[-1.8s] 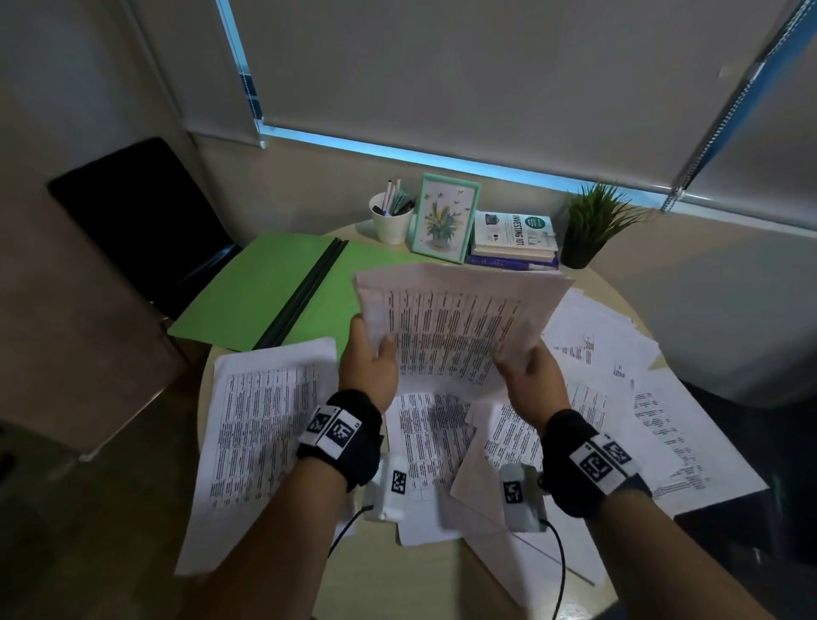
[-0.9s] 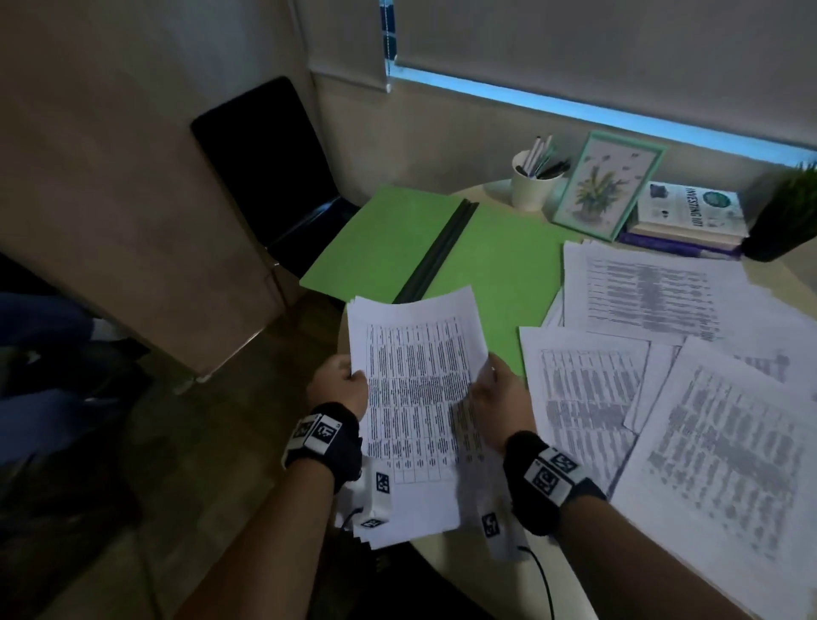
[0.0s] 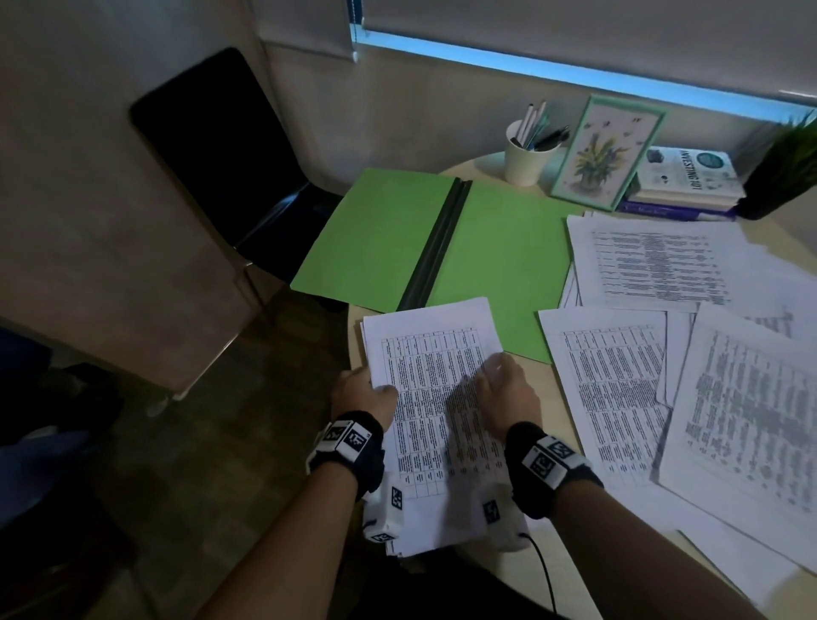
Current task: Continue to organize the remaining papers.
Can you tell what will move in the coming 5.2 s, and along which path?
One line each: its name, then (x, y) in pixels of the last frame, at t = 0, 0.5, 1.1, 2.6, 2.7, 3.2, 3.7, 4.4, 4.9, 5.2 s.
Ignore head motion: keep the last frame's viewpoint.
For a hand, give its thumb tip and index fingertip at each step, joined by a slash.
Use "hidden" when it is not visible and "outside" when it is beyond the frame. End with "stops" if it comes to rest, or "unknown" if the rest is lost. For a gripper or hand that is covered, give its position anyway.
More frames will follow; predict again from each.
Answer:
stack of printed sheets: (437, 415) (438, 414) (419, 399) stops
few printed table sheets: (753, 419) (753, 419) (753, 419) (659, 482) (660, 479) outside (677, 413) (655, 443) (595, 391) (502, 388)
left hand: (385, 387)/(388, 376) (403, 390)/(376, 377) (579, 368)/(551, 329) (613, 422)/(584, 404) (597, 410)/(582, 411) (571, 371)/(553, 378) (566, 385)/(550, 391) (596, 370)/(574, 371) (567, 324)/(575, 316) (438, 328)/(438, 327)
right hand: (481, 372)/(492, 367) (487, 370)/(501, 354) (604, 359)/(606, 343) (758, 415)/(743, 409) (781, 418)/(766, 404) outside (781, 411)/(762, 392) (746, 427)/(735, 417) (638, 374)/(626, 386) (569, 361)/(570, 372)

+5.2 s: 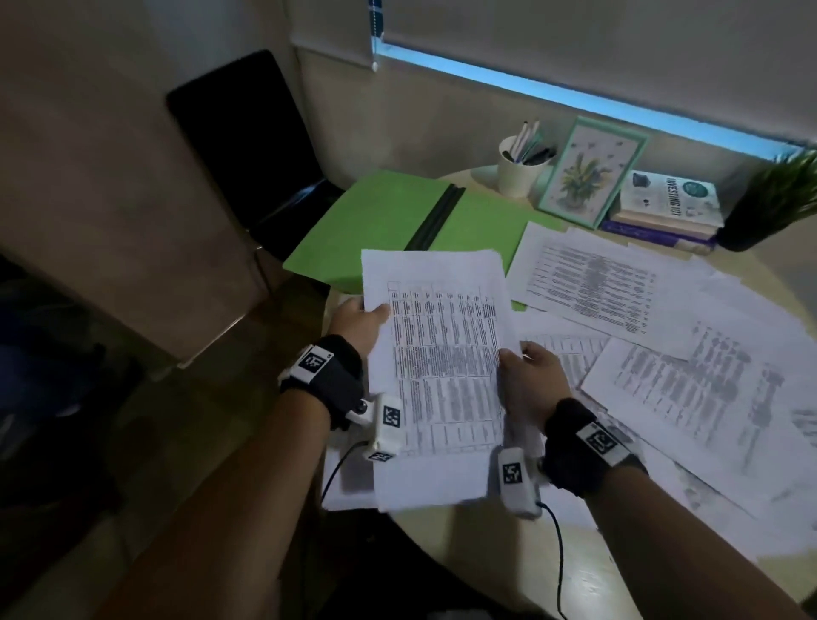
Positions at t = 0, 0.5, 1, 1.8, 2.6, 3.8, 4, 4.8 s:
few printed table sheets: (440, 371) (400, 400) (392, 397) stops
bunch of printed sheets: (696, 390) (696, 390) (696, 390) (696, 390) (696, 390) (717, 393) (724, 375) (695, 414)
left hand: (386, 308)/(388, 308) (336, 382)/(334, 370) (327, 365)/(320, 348) (343, 358)/(331, 340) (574, 378)/(548, 344) (687, 471)/(671, 460) (699, 478)/(687, 458) (580, 429)/(503, 365)
right hand: (505, 354)/(503, 363) (462, 367)/(463, 367) (443, 367)/(456, 368) (463, 361)/(470, 363) (691, 411)/(696, 408) (806, 467)/(801, 462) outside (795, 491)/(797, 487)

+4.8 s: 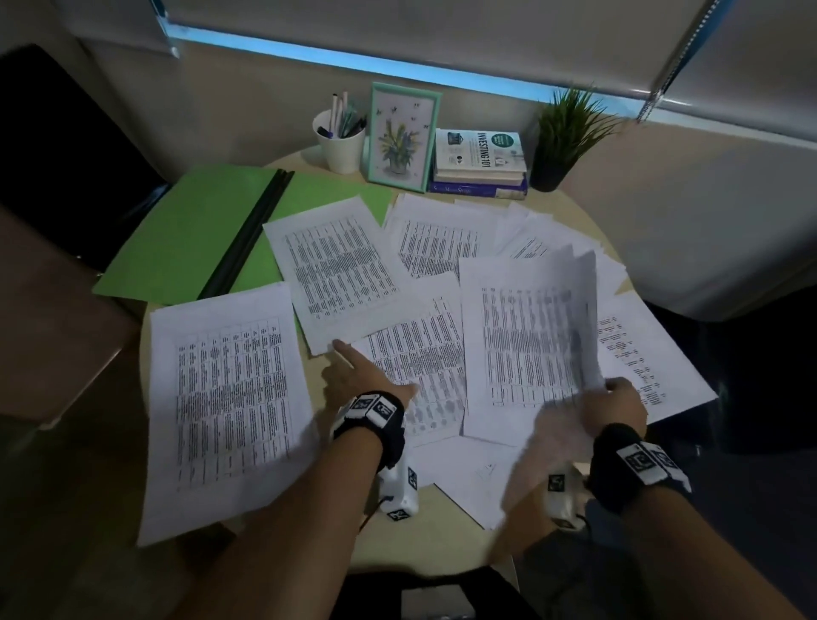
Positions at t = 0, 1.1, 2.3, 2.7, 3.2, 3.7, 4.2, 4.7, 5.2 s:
bunch of printed sheets: (530, 345) (488, 382) (318, 357) (316, 373) (266, 335) hidden hidden hidden hidden
single printed table sheet: (338, 266) (338, 266) (368, 248) (416, 203) (306, 351) (286, 347) (206, 381) (200, 387) (206, 382)
left hand: (414, 387)/(333, 343) (451, 364)/(441, 353) (273, 371)/(262, 359) (271, 392)/(250, 362) (277, 352)/(256, 358) (271, 357)/(274, 349) (186, 396)/(182, 367) (182, 384)/(139, 350) (181, 373)/(129, 342)
right hand: (593, 392)/(599, 388) (545, 398)/(553, 395) (453, 283)/(455, 271) (523, 249)/(521, 253) (421, 391)/(410, 397) (360, 347)/(401, 337) (274, 362)/(296, 353) (257, 350)/(284, 348) (262, 332)/(294, 326)

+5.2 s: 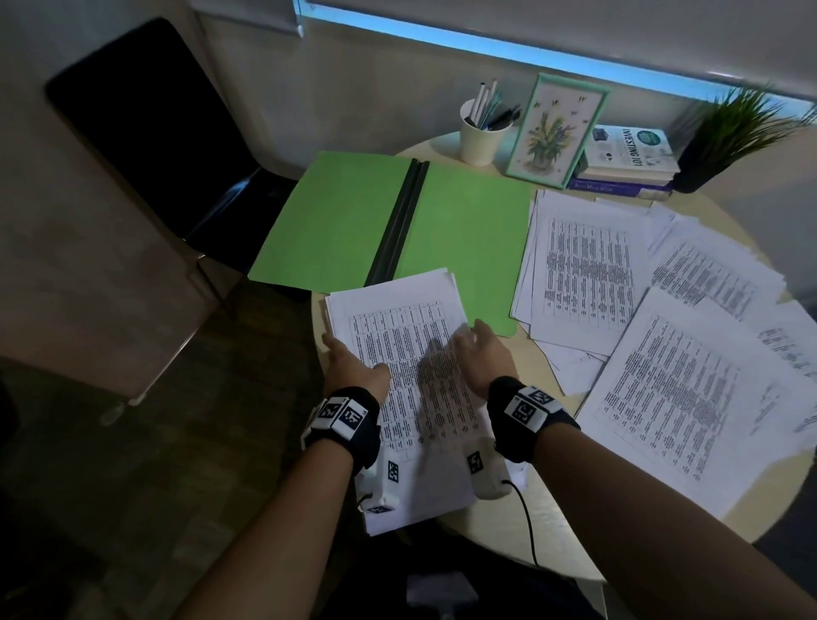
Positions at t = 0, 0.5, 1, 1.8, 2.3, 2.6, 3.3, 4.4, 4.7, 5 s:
thin bunch of printed sheets: (670, 396) (670, 396) (670, 396) (686, 415) (697, 402) (672, 412) (567, 354) (566, 373) (571, 371) (568, 377)
sheaf of printed table pages: (587, 268) (587, 268) (587, 268) (587, 268) (587, 268) (587, 268) (587, 268) (704, 249) (750, 221) (651, 265)
left hand: (375, 366)/(321, 333) (416, 346)/(352, 308) (574, 357)/(529, 301) (646, 393)/(616, 378) (682, 392)/(621, 375) (680, 390)/(623, 398) (520, 362)/(508, 361) (532, 378)/(497, 378) (532, 368)/(492, 376) (532, 371)/(499, 374)
right hand: (460, 330)/(475, 324) (485, 321)/(496, 316) (674, 371)/(689, 364) (728, 421)/(735, 412) (773, 396)/(786, 400) (756, 360)/(732, 369) (681, 328)/(693, 329) (792, 320)/(778, 313) outside (760, 325)/(750, 322)

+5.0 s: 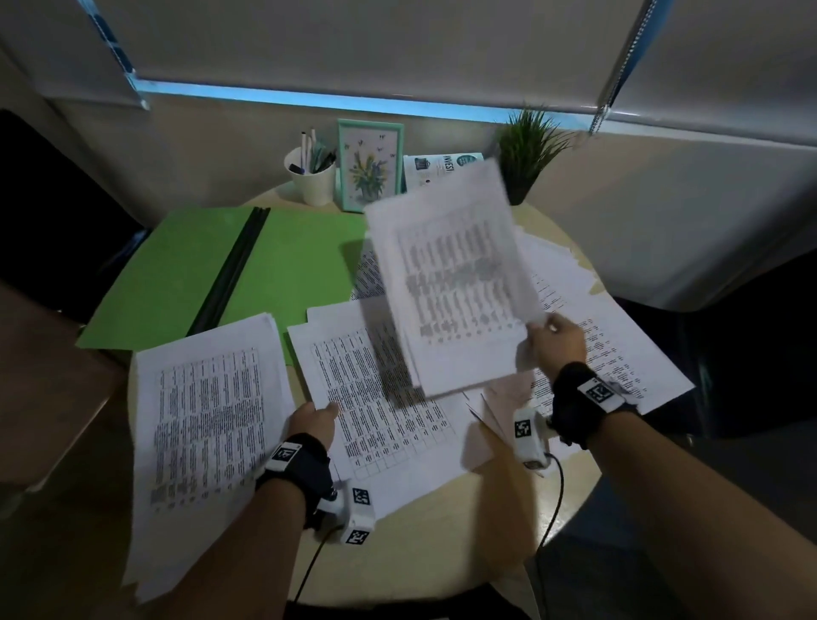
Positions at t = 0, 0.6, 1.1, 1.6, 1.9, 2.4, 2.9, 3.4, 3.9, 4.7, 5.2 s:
sheaf of printed table pages: (453, 279) (393, 377) (377, 263) (385, 271) (393, 292) (388, 289) (274, 347) (207, 438) (205, 434) (216, 431) (212, 432)
left hand: (337, 399)/(319, 405) (368, 376)/(323, 371) (348, 294)/(318, 293) (338, 255)/(311, 241) (332, 284)/(315, 266) (311, 324)/(314, 319) (210, 365)/(204, 345) (140, 467)/(132, 446) (162, 438)/(138, 402) (162, 390)/(142, 375) (157, 418)/(128, 413)
right hand: (534, 323)/(532, 320) (460, 372)/(477, 357) (431, 267)/(436, 257) (436, 245)/(445, 230) (446, 298)/(448, 268) (446, 310)/(446, 301) (327, 334)/(332, 307) (269, 406)/(283, 384) (237, 396)/(255, 407) (245, 350)/(244, 372) (263, 373)/(275, 393)

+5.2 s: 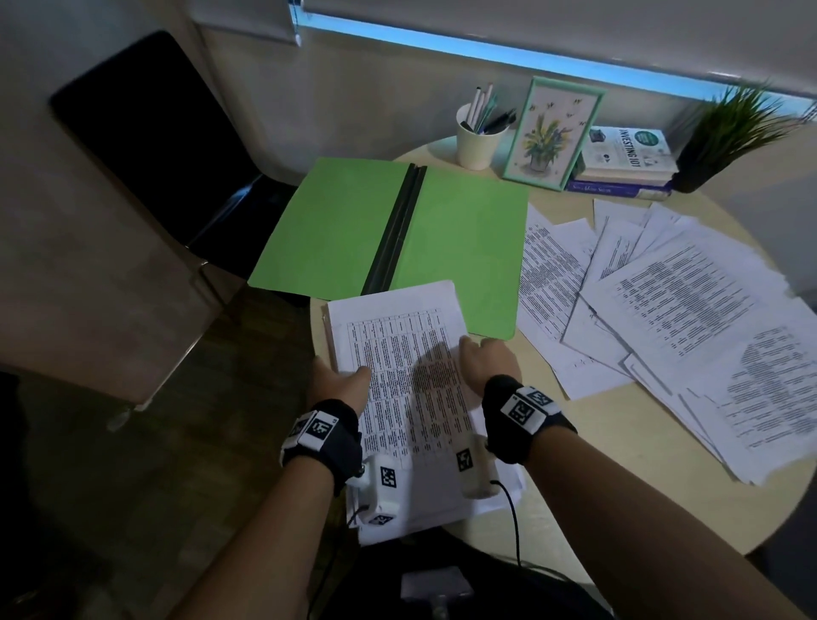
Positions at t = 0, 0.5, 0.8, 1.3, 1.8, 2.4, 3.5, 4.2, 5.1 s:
bundle of printed pages: (679, 297) (679, 297) (679, 297) (679, 297) (679, 297) (612, 324) (552, 283) (566, 258) (587, 286)
left hand: (365, 370)/(324, 359) (382, 407)/(336, 412) (390, 423)/(339, 426) (451, 374)/(395, 345) (594, 345)/(565, 317) (647, 282)/(587, 259) (578, 289)/(557, 285) (608, 259)/(579, 244) (586, 262)/(561, 244)
right hand: (470, 340)/(471, 360) (464, 384)/(467, 398) (488, 393)/(483, 412) (561, 384)/(547, 395) (745, 371)/(770, 384) (683, 346)/(732, 302) (710, 301)/(688, 296) (699, 251)/(696, 238) (696, 271)/(730, 254)

